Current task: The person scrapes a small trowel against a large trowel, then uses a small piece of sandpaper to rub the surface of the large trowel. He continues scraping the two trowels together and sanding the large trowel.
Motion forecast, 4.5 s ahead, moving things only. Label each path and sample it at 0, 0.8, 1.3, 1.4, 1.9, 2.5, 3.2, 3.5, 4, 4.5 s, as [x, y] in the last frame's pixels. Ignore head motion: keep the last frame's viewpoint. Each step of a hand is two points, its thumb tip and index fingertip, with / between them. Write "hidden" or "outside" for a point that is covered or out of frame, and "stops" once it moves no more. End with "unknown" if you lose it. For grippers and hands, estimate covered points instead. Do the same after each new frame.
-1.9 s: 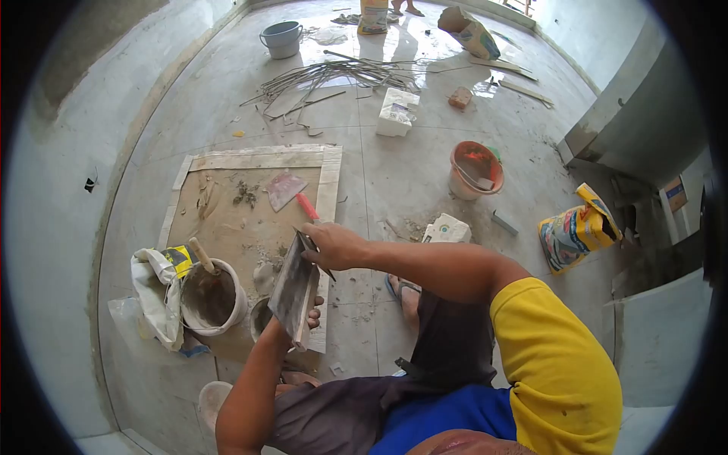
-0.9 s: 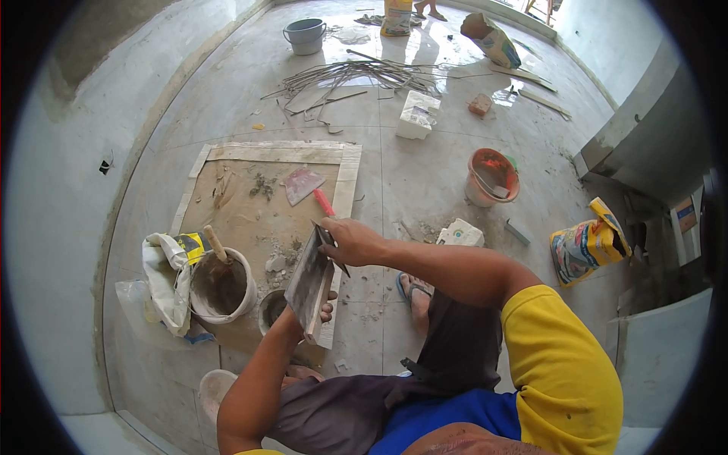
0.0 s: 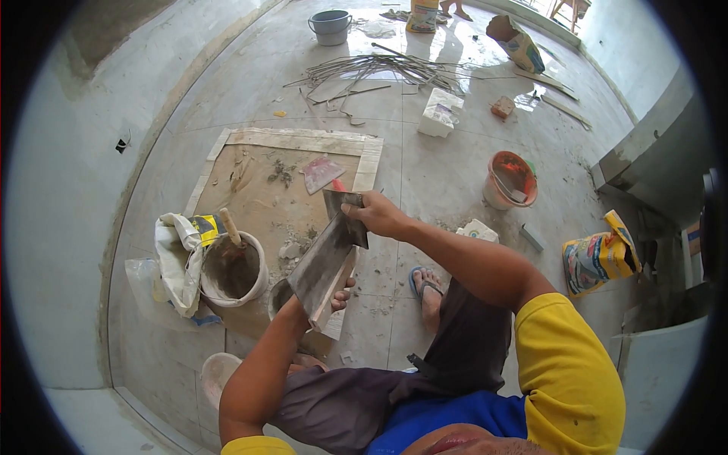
large steel trowel with wooden grip: [323, 268] [324, 269] [321, 267] [323, 260] [308, 246] [319, 255] [322, 258] [321, 259] [302, 247] [288, 242]
small dark square scraper trowel: [347, 216] [345, 217] [349, 208] [352, 202] [374, 186] [360, 209] [358, 211] [358, 212] [352, 236] [354, 241]
left hand: [326, 265]/[349, 270] [328, 265]/[347, 268] [322, 263]/[341, 266] [323, 257]/[339, 255] [296, 230]/[293, 226] [304, 229]/[311, 238] [310, 233]/[317, 239] [311, 233]/[315, 240] [274, 222]/[289, 227] [262, 222]/[274, 228]
right hand: [345, 209]/[349, 215] [342, 202]/[351, 218] [345, 192]/[348, 200] [350, 183]/[352, 188] [370, 158]/[374, 162] [351, 183]/[360, 178] [349, 186]/[360, 180] [347, 186]/[358, 178] [337, 215]/[344, 205] [339, 232]/[341, 218]

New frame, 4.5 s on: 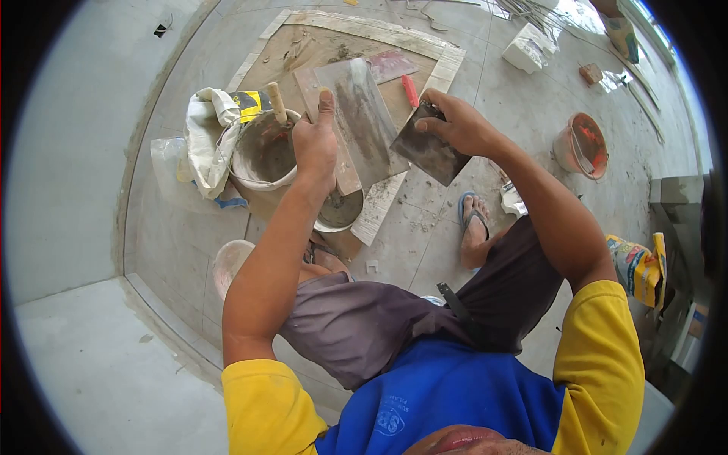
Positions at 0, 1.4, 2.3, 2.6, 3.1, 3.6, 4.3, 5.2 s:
left hand: [325, 92]/[336, 105] [330, 93]/[327, 96] [332, 93]/[328, 95] [332, 93]/[329, 94] [331, 91]/[327, 92] [330, 90]/[326, 91] [332, 93]/[329, 92] [335, 91]/[332, 93]
right hand: [418, 125]/[423, 111] [420, 127]/[420, 106] [420, 129]/[418, 109] [421, 128]/[419, 108] [425, 118]/[422, 96] [420, 134]/[418, 114] [422, 124]/[421, 103] [423, 127]/[419, 106]

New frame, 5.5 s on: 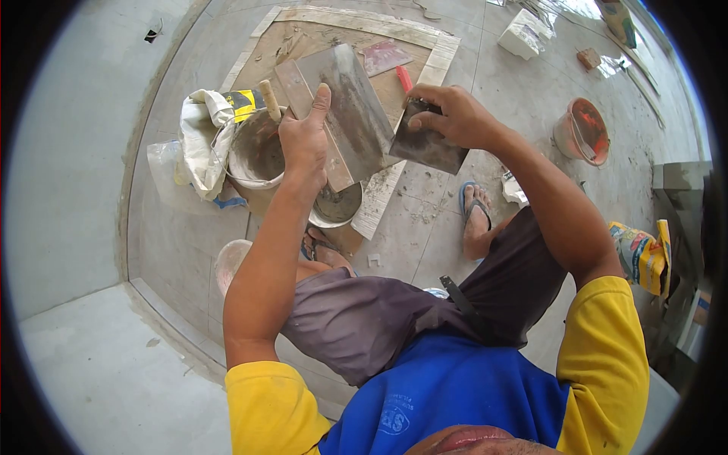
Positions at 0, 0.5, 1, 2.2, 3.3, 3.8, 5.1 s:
large steel trowel with wooden grip: [338, 116] [336, 116] [337, 115] [341, 114] [342, 115] [359, 120] [362, 123]
small dark square scraper trowel: [430, 135] [431, 127] [427, 134] [427, 149] [429, 120] [417, 124] [418, 123]
left hand: [324, 89]/[322, 89] [326, 89]/[322, 90] [327, 89]/[323, 90] [322, 87]/[324, 88] [330, 88]/[326, 93] [349, 93]/[344, 96] [357, 94]/[350, 99]
right hand: [413, 120]/[411, 97] [414, 116]/[411, 94] [411, 124]/[406, 100] [410, 138]/[403, 118] [427, 97]/[437, 99] [419, 104]/[429, 106] [417, 101]/[429, 103]

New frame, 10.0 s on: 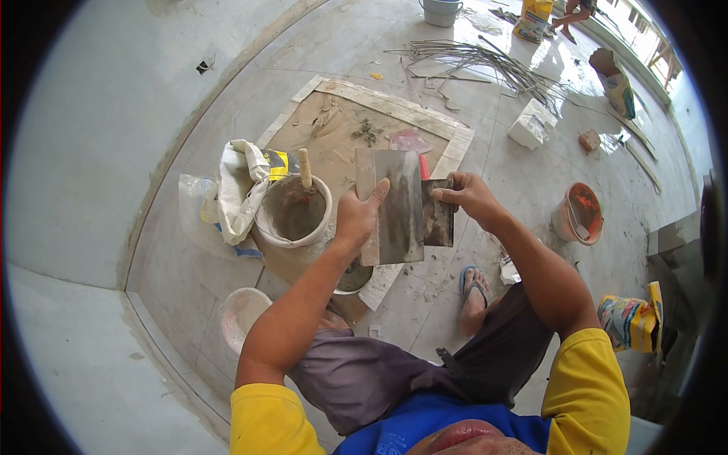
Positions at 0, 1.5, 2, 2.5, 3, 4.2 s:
small dark square scraper trowel: [432, 213] [433, 212] [432, 212] [433, 213] [432, 215] [429, 231]
left hand: [389, 182]/[383, 188] [385, 180]/[379, 187] [383, 179]/[379, 186] [383, 180]/[377, 187] [385, 182]/[379, 188] [404, 197]/[390, 194]
right hand: [432, 192]/[440, 195] [435, 191]/[442, 195] [434, 192]/[442, 195] [434, 193]/[442, 196] [433, 197]/[438, 198] [424, 215]/[439, 217]

